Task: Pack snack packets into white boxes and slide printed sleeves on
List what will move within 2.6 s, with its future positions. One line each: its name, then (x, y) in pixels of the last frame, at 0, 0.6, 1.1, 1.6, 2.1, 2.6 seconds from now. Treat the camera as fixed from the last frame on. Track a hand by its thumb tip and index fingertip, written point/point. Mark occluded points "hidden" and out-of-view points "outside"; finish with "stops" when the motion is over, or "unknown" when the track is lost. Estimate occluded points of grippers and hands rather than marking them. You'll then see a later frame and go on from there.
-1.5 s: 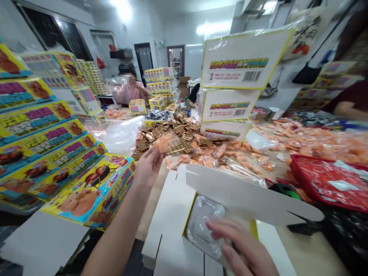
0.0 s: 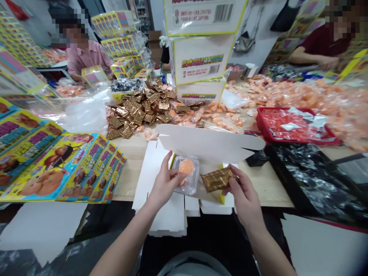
orange snack in clear wrapper: (186, 166) (186, 174) (192, 168) (189, 169) (184, 178) (184, 178)
gold foil packet: (217, 179) (211, 173) (207, 169) (191, 180) hidden hidden
left hand: (185, 172)/(171, 152) (182, 176)/(186, 167) (186, 173)/(186, 168) (183, 178)/(192, 166) (146, 140)/(148, 143) (180, 125)/(180, 129)
right hand: (230, 178)/(230, 166) (219, 170)/(219, 161) (213, 163)/(212, 154) (217, 174)/(212, 168) (235, 131)/(232, 130) (234, 127)/(232, 126)

